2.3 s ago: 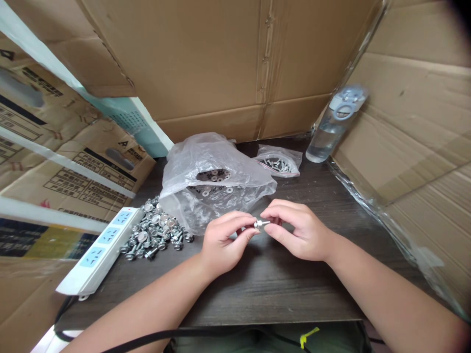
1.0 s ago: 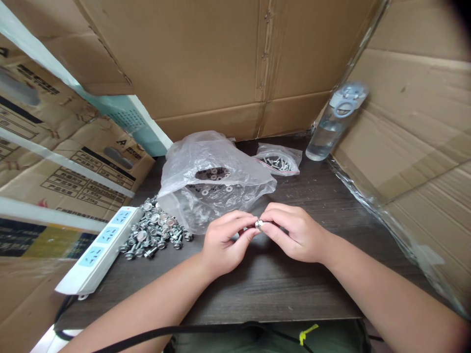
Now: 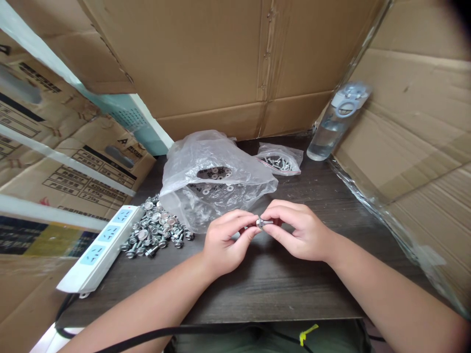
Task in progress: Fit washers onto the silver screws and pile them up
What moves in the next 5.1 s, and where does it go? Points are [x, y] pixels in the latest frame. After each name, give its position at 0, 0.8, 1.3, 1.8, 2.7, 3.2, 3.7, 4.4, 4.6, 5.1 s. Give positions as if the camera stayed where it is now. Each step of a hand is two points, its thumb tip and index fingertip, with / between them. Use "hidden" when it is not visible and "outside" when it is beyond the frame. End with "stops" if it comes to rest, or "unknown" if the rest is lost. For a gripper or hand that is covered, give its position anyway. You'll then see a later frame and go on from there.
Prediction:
silver screw with washer: [261, 223] [260, 222] [260, 222] [260, 220] [120, 216] hidden hidden hidden hidden hidden
silver screw: hidden hidden hidden hidden hidden hidden [301, 219] [301, 219] [302, 218] [286, 281]
left hand: [258, 229]/[264, 222] [258, 229]/[263, 222] [258, 229]/[262, 224] [257, 228]/[260, 222] [135, 222]/[128, 213] [199, 286]/[201, 289] [259, 292]/[250, 299] [293, 219]/[301, 214] [294, 219]/[300, 215] [275, 280]/[278, 278]
right hand: [268, 228]/[262, 225] [264, 226]/[260, 228] [264, 225]/[259, 229] [263, 225]/[257, 225] [273, 216]/[267, 212] [271, 216]/[267, 216] [287, 189]/[286, 197] [294, 181]/[294, 190] [293, 182]/[291, 190] [285, 190]/[283, 196]

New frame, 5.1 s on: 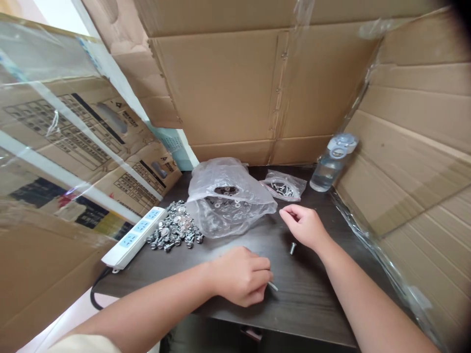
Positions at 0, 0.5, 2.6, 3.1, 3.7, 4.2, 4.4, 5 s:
silver screw: [272, 285] [254, 263] [232, 214] [240, 214] [237, 216] [248, 229] [246, 228] [246, 225]
silver screw: [293, 248] [293, 248] [293, 248] [293, 248] [255, 237] [256, 233] stops
left hand: [264, 284]/[267, 283] [245, 267]/[251, 264] [234, 217]/[237, 220] [240, 218]/[239, 216] [237, 222]/[237, 221] [250, 233]/[248, 234] [249, 230]/[247, 232] [247, 230]/[249, 232]
right hand: [282, 211]/[281, 217] [233, 207]/[235, 208] unknown

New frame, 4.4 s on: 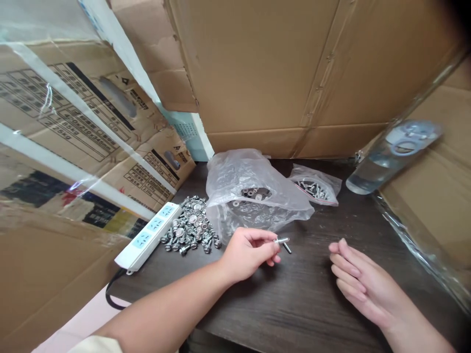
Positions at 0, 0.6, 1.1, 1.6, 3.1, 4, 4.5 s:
small metal washer: hidden [290, 234] [290, 237] [291, 239] [293, 242] stops
left hand: [288, 247]/[279, 243] [284, 245]/[282, 244] [290, 246]/[289, 249] [286, 244]/[285, 248] [282, 247]/[287, 243] [283, 251]/[287, 248] [283, 250]/[287, 247]
right hand: [339, 243]/[329, 249] [290, 227]/[287, 225] [294, 240]/[284, 231] [294, 242]/[284, 237] [295, 244]/[286, 241] [296, 236]/[294, 256] [295, 244]/[290, 251]

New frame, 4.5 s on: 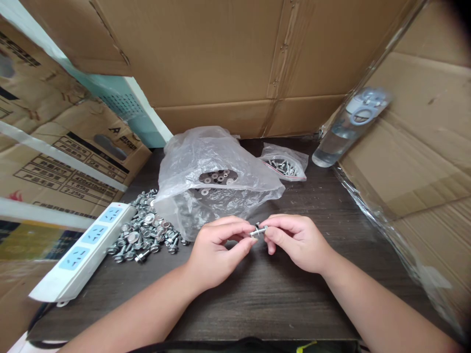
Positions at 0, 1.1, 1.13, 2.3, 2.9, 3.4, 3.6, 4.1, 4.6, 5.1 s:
right hand: [266, 231]/[261, 239] [265, 234]/[263, 241] [265, 232]/[265, 243] [268, 230]/[257, 230] [262, 238]/[252, 236] [266, 254]/[274, 188] [262, 249]/[258, 207] [314, 217]/[268, 205] [265, 251]/[267, 198] [322, 216]/[274, 207]

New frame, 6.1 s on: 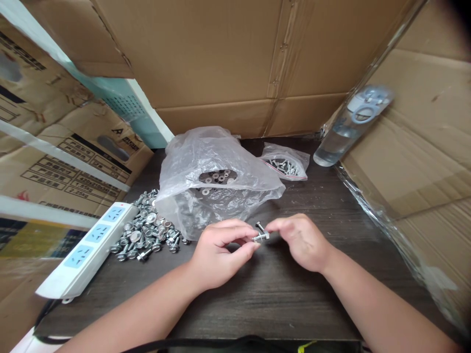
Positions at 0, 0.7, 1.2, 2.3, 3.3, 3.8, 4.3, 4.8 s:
right hand: [284, 225]/[267, 238] [283, 238]/[276, 209] [267, 240]/[258, 234] [274, 238]/[268, 218] [269, 247]/[260, 234] [269, 244]/[261, 226] [269, 245]/[259, 237] [269, 250]/[259, 229]

